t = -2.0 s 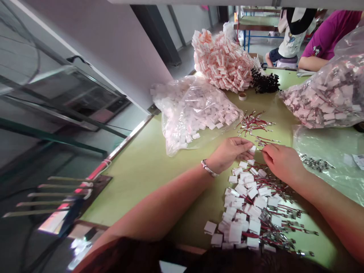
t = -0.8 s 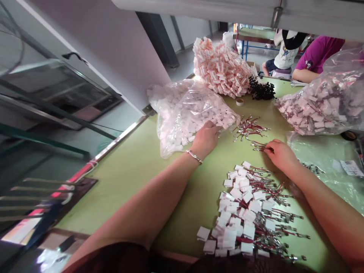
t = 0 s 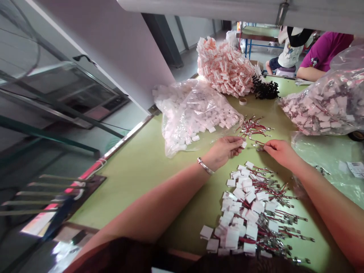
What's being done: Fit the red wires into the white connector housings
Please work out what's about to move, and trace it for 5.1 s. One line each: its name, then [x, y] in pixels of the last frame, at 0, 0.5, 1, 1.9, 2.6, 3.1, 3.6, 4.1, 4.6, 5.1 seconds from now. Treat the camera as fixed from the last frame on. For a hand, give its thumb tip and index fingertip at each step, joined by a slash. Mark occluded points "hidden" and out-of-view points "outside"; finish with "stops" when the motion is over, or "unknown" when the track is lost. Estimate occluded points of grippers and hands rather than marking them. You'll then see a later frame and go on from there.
white connector housing: [244, 144] [244, 145] [246, 146] [250, 154] [249, 165] [249, 165] [249, 165] [249, 165] [249, 165] hidden
white connector housing: hidden hidden hidden hidden [212, 129] [217, 132] [218, 132] [244, 143] [248, 152] [254, 157]
red wire with metal terminals: [264, 148] [266, 150] [267, 151] [260, 156] hidden hidden hidden hidden hidden hidden
left hand: [243, 142]/[244, 142] [244, 142]/[244, 144] [246, 143]/[246, 145] [252, 150]/[248, 152] [209, 126]/[207, 129] [212, 129]/[216, 128] [219, 135]/[219, 129] [245, 146]/[245, 143] [250, 152]/[252, 151] [255, 159]/[255, 158]
right hand: [264, 149]/[265, 154] [264, 151]/[265, 156] [262, 149]/[260, 152] [259, 155]/[259, 159] [267, 153]/[266, 160] [266, 147]/[265, 149] [264, 152]/[262, 154] [265, 151]/[264, 158] [258, 160]/[262, 168] [258, 159]/[261, 167]

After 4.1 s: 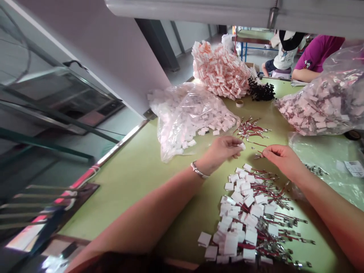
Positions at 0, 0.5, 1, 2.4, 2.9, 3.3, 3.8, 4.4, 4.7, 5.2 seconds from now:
white connector housing: [242, 146] [246, 155] [252, 159] [245, 148] [247, 152] [246, 153] [248, 155] [248, 156] [250, 159] [252, 161]
red wire with metal terminals: [267, 154] [263, 158] [261, 160] [259, 156] [260, 155] [259, 156] [260, 162] stops
left hand: [243, 149]/[242, 146] [247, 155]/[249, 154] [252, 161]/[253, 161] [244, 147]/[245, 145] [247, 152]/[246, 150] [247, 153]/[247, 151] [249, 156]/[250, 153] [248, 155]/[249, 154] [249, 159]/[251, 157] [253, 163]/[251, 159]
right hand: [263, 154]/[262, 160] [256, 163]/[261, 170] [256, 162]/[260, 169] [259, 159]/[257, 162] [263, 159]/[262, 163] [261, 160]/[259, 162] [254, 163]/[264, 170] [257, 163]/[265, 171] [256, 168]/[265, 174] [257, 165]/[263, 172]

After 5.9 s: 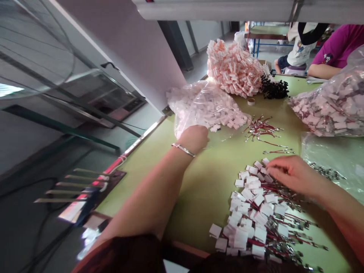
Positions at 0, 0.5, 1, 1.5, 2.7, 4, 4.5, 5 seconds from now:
white connector housing: [214, 129] [223, 137] [224, 132] [253, 149] [258, 165] hidden hidden hidden
red wire with metal terminals: [276, 152] [276, 152] [276, 152] [276, 152] [276, 152] [268, 152] [264, 153] [267, 156]
left hand: [208, 139]/[206, 139] [220, 137]/[225, 136] [221, 135]/[224, 132] [255, 153]/[254, 148] unknown
right hand: [271, 170]/[272, 177] [278, 148]/[275, 148] [273, 142]/[273, 144] [267, 152]/[266, 155] [278, 152]/[277, 157] [266, 154]/[266, 159] [268, 156]/[268, 160] [264, 158]/[264, 164]

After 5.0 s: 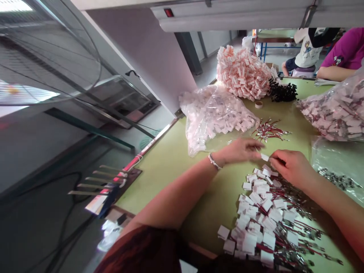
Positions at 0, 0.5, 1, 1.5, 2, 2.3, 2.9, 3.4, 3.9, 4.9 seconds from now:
white connector housing: hidden [227, 131] [241, 135] [262, 152] [261, 153] [262, 160] [268, 167] hidden hidden hidden
red wire with metal terminals: hidden [283, 157] [283, 150] [275, 153] [270, 155] [268, 163] [279, 168] hidden hidden hidden
left hand: [257, 151]/[259, 148] [228, 134]/[231, 130] [240, 139]/[242, 134] [265, 156]/[265, 151] [265, 157]/[264, 152] [265, 162]/[265, 159] [266, 163]/[267, 158] [268, 169]/[271, 157] [278, 165]/[281, 162] [289, 147]/[292, 149]
right hand: [272, 162]/[273, 168] [286, 157]/[285, 157] [282, 152]/[282, 156] [278, 154]/[274, 157] [280, 157]/[275, 160] [273, 162]/[271, 166] [276, 170]/[274, 177] [279, 184]/[272, 169] [284, 217]/[275, 189] unknown

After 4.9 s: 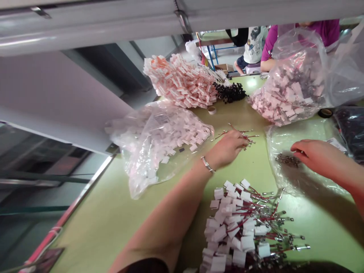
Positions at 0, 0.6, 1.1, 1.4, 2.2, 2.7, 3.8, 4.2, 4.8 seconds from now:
red wire with metal terminals: [242, 137] [236, 127] [249, 137] [253, 143] [256, 147] [257, 149] [249, 176] stops
small metal terminal: hidden hidden hidden [280, 150] [263, 147] [263, 148] [264, 172] stops
small metal terminal: hidden hidden hidden hidden hidden hidden [292, 140] [295, 146] [279, 142]
left hand: [244, 144]/[249, 145] [236, 122]/[234, 124] [251, 137]/[253, 141] [256, 145]/[257, 148] [258, 148]/[258, 155] [260, 151]/[258, 159] [253, 141]/[253, 142] [249, 135]/[251, 136] [253, 136]/[252, 141]

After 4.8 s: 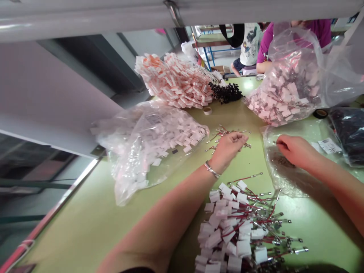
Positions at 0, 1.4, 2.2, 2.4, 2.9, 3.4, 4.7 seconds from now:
red wire with metal terminals: [245, 137] [258, 152] [241, 165] stops
red wire with metal terminals: hidden hidden hidden [239, 135] [255, 149] [257, 159] [239, 173]
small metal terminal: [276, 143] [264, 152] [255, 163] stops
small metal terminal: hidden hidden hidden [274, 157] [265, 147] [263, 158] [252, 167]
left hand: [249, 137]/[248, 142] [258, 152]/[260, 155] [238, 126]/[242, 131] [240, 133]/[239, 142] [259, 151]/[257, 156] [255, 160]/[255, 164] [225, 134]/[224, 139]
right hand: [278, 146]/[278, 150] [267, 153]/[266, 157] [271, 151]/[269, 153] [279, 156]/[281, 158] [268, 151]/[267, 154] [270, 162]/[269, 166] unknown

